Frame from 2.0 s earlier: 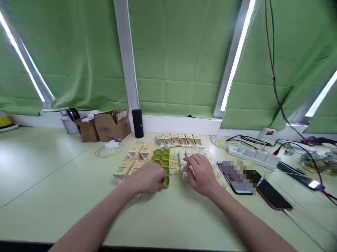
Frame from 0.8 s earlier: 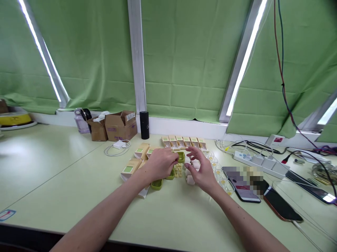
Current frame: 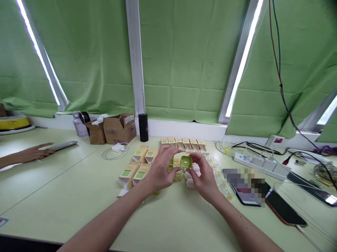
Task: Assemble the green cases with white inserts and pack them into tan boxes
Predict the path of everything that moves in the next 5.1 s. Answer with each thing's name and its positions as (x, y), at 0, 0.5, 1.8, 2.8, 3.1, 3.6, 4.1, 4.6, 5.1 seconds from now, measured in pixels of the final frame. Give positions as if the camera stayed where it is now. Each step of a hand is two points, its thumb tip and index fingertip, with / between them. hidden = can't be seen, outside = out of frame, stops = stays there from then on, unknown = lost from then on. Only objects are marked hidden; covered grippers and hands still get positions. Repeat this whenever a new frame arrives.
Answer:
green case: (186, 162) (185, 158) (185, 164) (171, 149) (171, 149) (173, 151) (179, 156) (181, 157) (183, 161)
small yellow piece: hidden hidden hidden hidden hidden (190, 161) (196, 156) (193, 157) (188, 161)
left hand: (179, 166)/(183, 153) (181, 160)/(182, 154) (180, 169)/(187, 157) (171, 153)/(169, 142) (171, 154)/(170, 143) (174, 156)/(172, 145) (180, 162)/(178, 150) (182, 164)/(179, 152) (186, 169)/(182, 155)
right hand: (189, 168)/(190, 157) (190, 164)/(193, 154) (187, 166)/(185, 159) (183, 178)/(182, 180) (183, 178)/(181, 181) (191, 161)/(193, 159) (197, 155)/(197, 154) (193, 158)/(195, 156) (192, 164)/(190, 161)

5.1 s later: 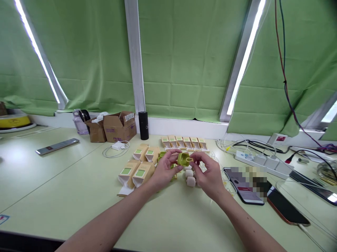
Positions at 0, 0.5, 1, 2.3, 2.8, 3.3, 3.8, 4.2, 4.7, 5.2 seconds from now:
left hand: (186, 167)/(182, 154) (187, 169)/(183, 155) (187, 170)/(183, 157) (182, 164)/(179, 151) (183, 165)/(180, 151) (180, 161)/(180, 162) (181, 161)/(179, 163) (182, 160)/(179, 163) (181, 159)/(177, 163) (175, 156)/(174, 151)
right hand: (193, 162)/(190, 159) (192, 163)/(186, 162) (191, 162)/(186, 163) (191, 165)/(186, 153) (190, 165)/(187, 153) (189, 165)/(187, 155) (188, 166)/(185, 156) (188, 166)/(186, 156) (188, 166)/(186, 156) (190, 164)/(189, 153)

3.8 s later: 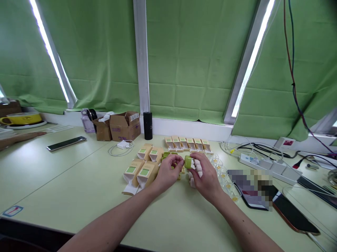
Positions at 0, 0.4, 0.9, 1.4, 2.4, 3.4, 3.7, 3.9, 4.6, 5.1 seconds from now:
left hand: (186, 161)/(184, 163) (186, 160)/(183, 163) (186, 160)/(182, 163) (179, 157)/(178, 152) (185, 165)/(187, 154) (185, 165)/(186, 154) (185, 165)/(187, 154) (185, 165)/(187, 155) (186, 164)/(185, 152) (182, 156)/(181, 162)

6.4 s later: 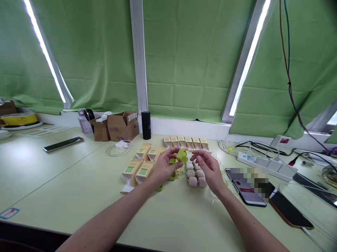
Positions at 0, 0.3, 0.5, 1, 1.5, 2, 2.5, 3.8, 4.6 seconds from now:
green case: (182, 155) (177, 151) (175, 151) (175, 151) (175, 150) (176, 152) (177, 154) (184, 160) (185, 162)
white insert: (193, 181) (193, 181) (193, 181) (192, 181) (196, 160) (197, 156) (197, 158) (191, 160) (190, 160)
left hand: (184, 163)/(180, 150) (178, 156)/(176, 147) (175, 155)/(174, 146) (175, 155)/(174, 147) (175, 155)/(174, 146) (175, 155)/(175, 148) (177, 158)/(176, 149) (189, 165)/(183, 154) (191, 169)/(181, 161)
right hand: (198, 157)/(193, 155) (195, 167)/(193, 167) (192, 181)/(191, 174) (195, 184)/(194, 176) (200, 160)/(193, 157) (200, 157)/(194, 155) (194, 162)/(196, 153) (189, 159)/(188, 157) (189, 159)/(187, 154)

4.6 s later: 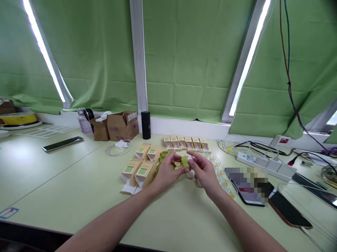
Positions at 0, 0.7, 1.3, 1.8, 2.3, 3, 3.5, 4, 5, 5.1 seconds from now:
green case: (185, 162) (184, 161) (181, 159) (181, 160) (181, 160) (180, 162) (180, 161) (182, 160) (178, 154) (177, 151)
white insert: (190, 160) (189, 162) (186, 163) (186, 165) (185, 163) (184, 164) (183, 163) (187, 160) (183, 156) (182, 155)
left hand: (191, 169)/(181, 161) (187, 168)/(187, 154) (188, 163)/(188, 154) (188, 163)/(189, 153) (187, 161)/(188, 154) (189, 165)/(187, 155) (188, 163)/(188, 156) (180, 157)/(182, 151) (181, 155)/(181, 156) (178, 152)/(180, 157)
right hand: (188, 159)/(186, 154) (188, 160)/(188, 160) (189, 168)/(183, 157) (189, 168)/(182, 160) (189, 167)/(182, 158) (188, 169)/(182, 160) (188, 168)/(181, 159) (186, 167)/(190, 156) (201, 150)/(193, 157) (205, 149)/(200, 153)

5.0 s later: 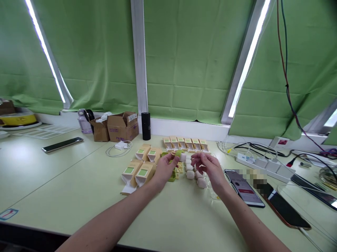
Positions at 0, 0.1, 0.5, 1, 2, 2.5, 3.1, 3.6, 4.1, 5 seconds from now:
green case: (178, 155) (177, 152) (174, 151) (174, 151) (171, 149) (170, 150) (171, 149) (176, 153) (182, 158) (183, 160)
white insert: (183, 157) (182, 156) (179, 153) (179, 154) (175, 151) (175, 151) (175, 152) (180, 156) (185, 161) (187, 163)
clear plastic shell with yellow sticker: (215, 195) (215, 195) (215, 195) (215, 195) (192, 152) (191, 160) (184, 160) (186, 164) stops
left hand: (181, 156)/(181, 157) (178, 153)/(180, 158) (173, 150)/(176, 157) (175, 152)/(178, 157) (170, 149)/(174, 155) (170, 149)/(174, 154) (172, 150)/(175, 155) (177, 153)/(178, 160) (183, 157)/(182, 162) (183, 158)/(183, 159)
right hand: (200, 151)/(193, 158) (205, 150)/(200, 154) (229, 185)/(227, 182) (232, 194)/(224, 189) (198, 150)/(198, 152) (187, 161)/(196, 152) (182, 164)/(190, 155) (190, 159)/(191, 160) (190, 160)/(191, 161) (189, 162)/(191, 160)

